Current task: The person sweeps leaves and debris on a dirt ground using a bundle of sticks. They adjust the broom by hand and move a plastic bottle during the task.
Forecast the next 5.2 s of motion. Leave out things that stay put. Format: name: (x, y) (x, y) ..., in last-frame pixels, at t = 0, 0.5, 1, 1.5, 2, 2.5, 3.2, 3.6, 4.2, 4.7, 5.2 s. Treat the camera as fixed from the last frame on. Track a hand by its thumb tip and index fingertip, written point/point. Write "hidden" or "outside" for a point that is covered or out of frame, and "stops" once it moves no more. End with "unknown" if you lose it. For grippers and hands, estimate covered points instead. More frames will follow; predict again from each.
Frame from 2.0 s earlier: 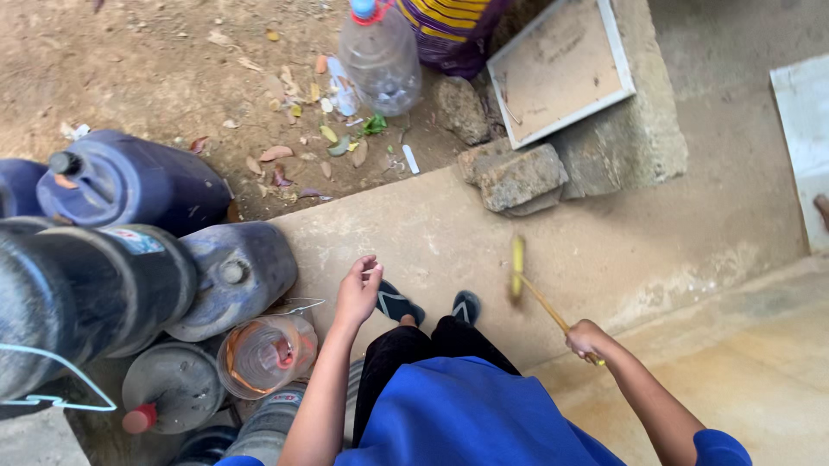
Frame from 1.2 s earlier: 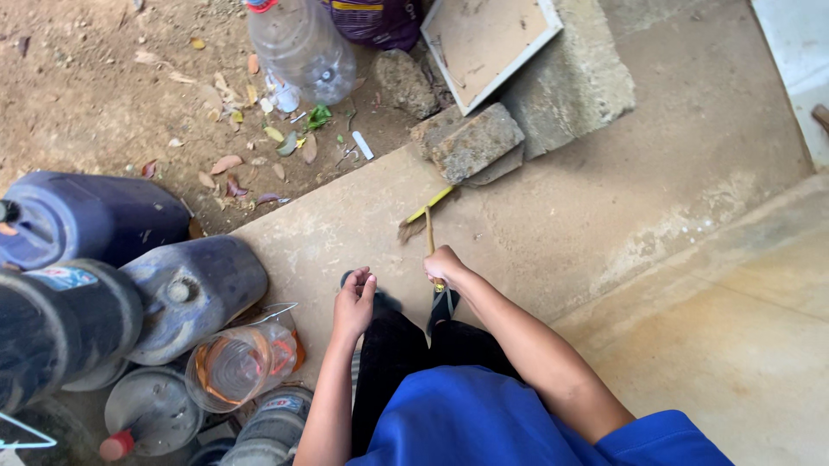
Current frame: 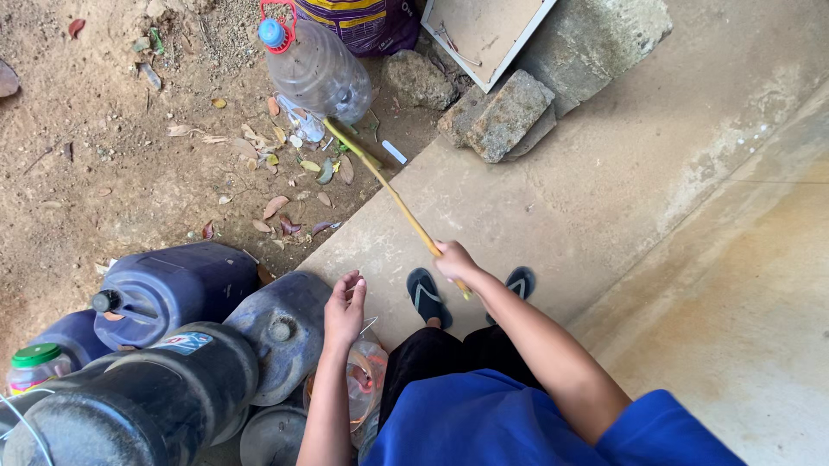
yellow broom with wooden handle: (394, 197) (436, 203) (404, 235) (584, 257) (439, 246) (709, 246) (818, 223) (826, 222) outside hidden hidden
left hand: (363, 283)/(357, 274) (364, 281)/(359, 273) (369, 270)/(365, 261) (388, 263)/(383, 253) (417, 245)/(411, 234) (579, 216)/(568, 202) (785, 207)/(764, 193) (749, 190)/(728, 177) (508, 222)/(486, 206) (323, 355)/(308, 344) (300, 270)/(291, 266)
right hand: (437, 261)/(431, 250) (481, 268)/(473, 250) (473, 300)/(464, 284) (567, 291)/(567, 298) (490, 319)/(479, 294) (759, 299)/(751, 304) outside outside (595, 169)/(604, 117) (439, 142)/(440, 119) (376, 49)/(375, 45)

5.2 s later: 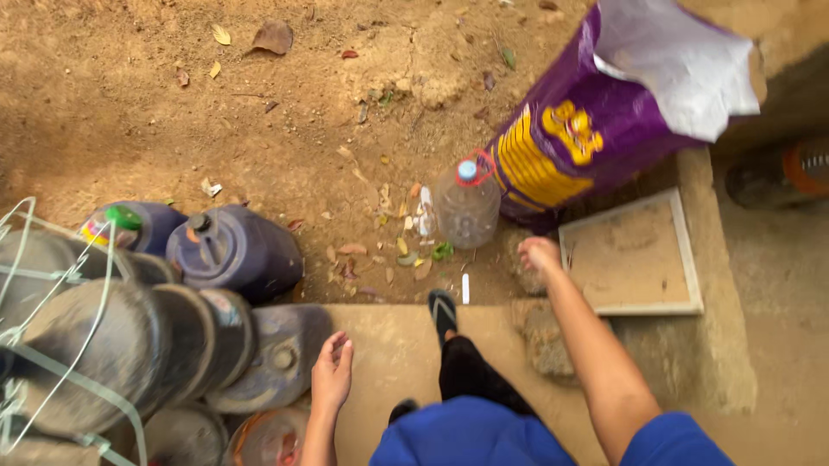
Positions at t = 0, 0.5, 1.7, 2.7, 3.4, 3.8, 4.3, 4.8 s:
clear plastic bottle with blue cap and red handle: (468, 203) (468, 203) (436, 222) outside outside outside (358, 463) (359, 445)
left hand: (349, 344)/(343, 332) (413, 232)/(406, 229) (391, 274)/(384, 272) outside outside outside outside outside
right hand: (519, 243)/(520, 238) (492, 183)/(503, 185) (448, 207)/(449, 212) outside outside outside (366, 434)/(371, 429) (363, 416)/(361, 398)

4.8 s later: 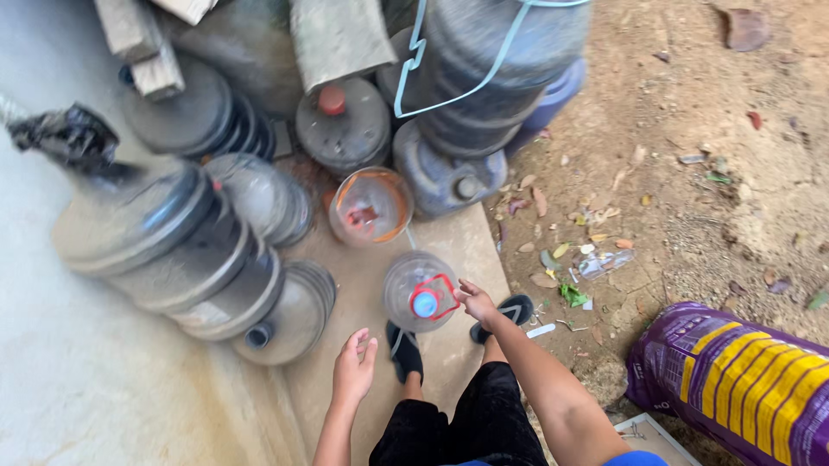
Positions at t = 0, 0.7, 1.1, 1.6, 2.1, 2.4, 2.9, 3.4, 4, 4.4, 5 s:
left hand: (374, 341)/(365, 331) (662, 204)/(645, 183) (767, 86)/(744, 57) outside outside outside outside outside outside outside outside
right hand: (453, 288)/(458, 276) (765, 251)/(755, 243) (814, 164)/(801, 159) outside outside outside outside outside outside outside outside

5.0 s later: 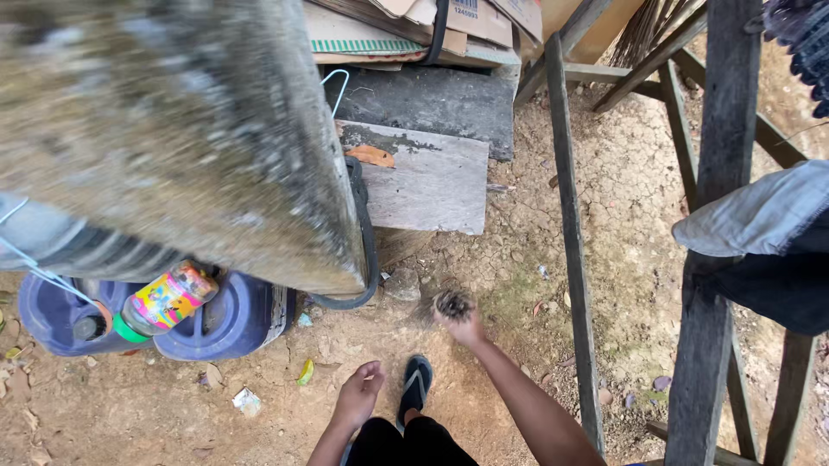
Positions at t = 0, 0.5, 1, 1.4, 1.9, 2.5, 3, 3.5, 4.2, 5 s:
stick bundle broom with yellow tie: (449, 308) outside outside outside outside outside outside outside outside outside
left hand: (382, 373)/(376, 364) (311, 436)/(359, 444) outside outside outside outside outside outside outside outside
right hand: (458, 293)/(444, 288) outside outside outside outside outside outside outside unknown

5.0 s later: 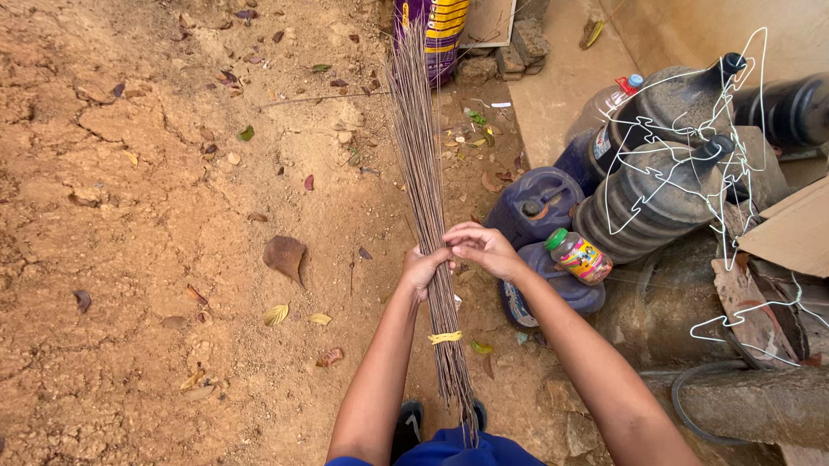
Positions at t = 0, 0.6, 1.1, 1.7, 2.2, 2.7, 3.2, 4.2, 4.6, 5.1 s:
stick bundle broom with yellow tie: (429, 225) (441, 241) (447, 247) (457, 249) (466, 252) (443, 218) (357, 259) (446, 145) (395, 84) (383, 49)
left hand: (453, 249)/(450, 242) (458, 258)/(455, 256) (463, 270)/(455, 268) (480, 301)/(468, 284) (487, 307)/(469, 287) (428, 298)/(426, 282) (371, 304)/(363, 289) (461, 181)/(454, 173) (413, 102)/(412, 106) (401, 56)/(394, 59)
right hand: (459, 248)/(449, 237) (560, 167)/(547, 173) (524, 179)/(515, 188) (462, 279)/(467, 283) (544, 138)/(549, 89) (509, 147)/(519, 122) (535, 152)/(540, 156) (475, 85)/(474, 79) (420, 163)/(412, 165) (428, 106)/(423, 113)

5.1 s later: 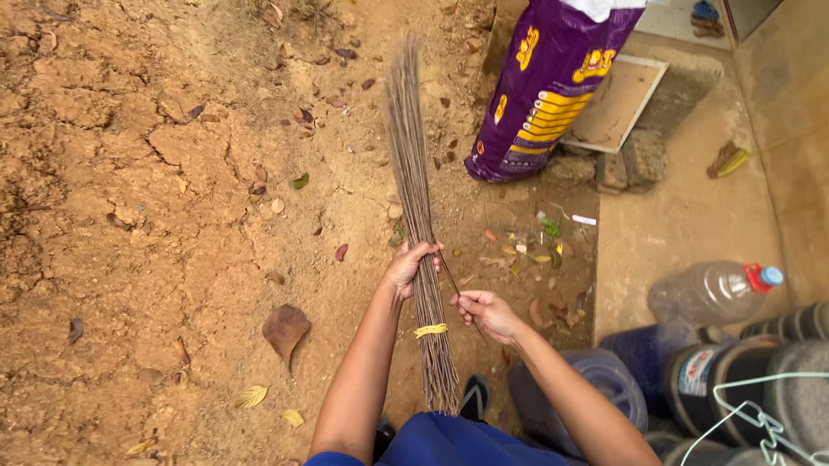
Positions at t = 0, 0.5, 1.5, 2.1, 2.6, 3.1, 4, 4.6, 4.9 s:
stick bundle broom with yellow tie: (418, 227) (422, 210) (429, 233) (429, 230) (431, 233) (437, 240) (547, 305) (516, 356) (573, 323)
left hand: (437, 244)/(431, 239) (450, 230)/(435, 228) (441, 250)/(445, 247) (443, 250)/(443, 246) (443, 253)/(442, 251) (459, 262)/(446, 251) (503, 321)/(482, 323) (465, 296)/(458, 294) (472, 292)/(465, 289)
right hand: (460, 299)/(451, 304) (500, 206)/(493, 204) (477, 229)/(476, 228) (464, 228)/(469, 229) (446, 292)/(454, 293) (466, 316)/(471, 316) (541, 337)/(542, 334) (527, 383)/(525, 373) (572, 350)/(579, 345)

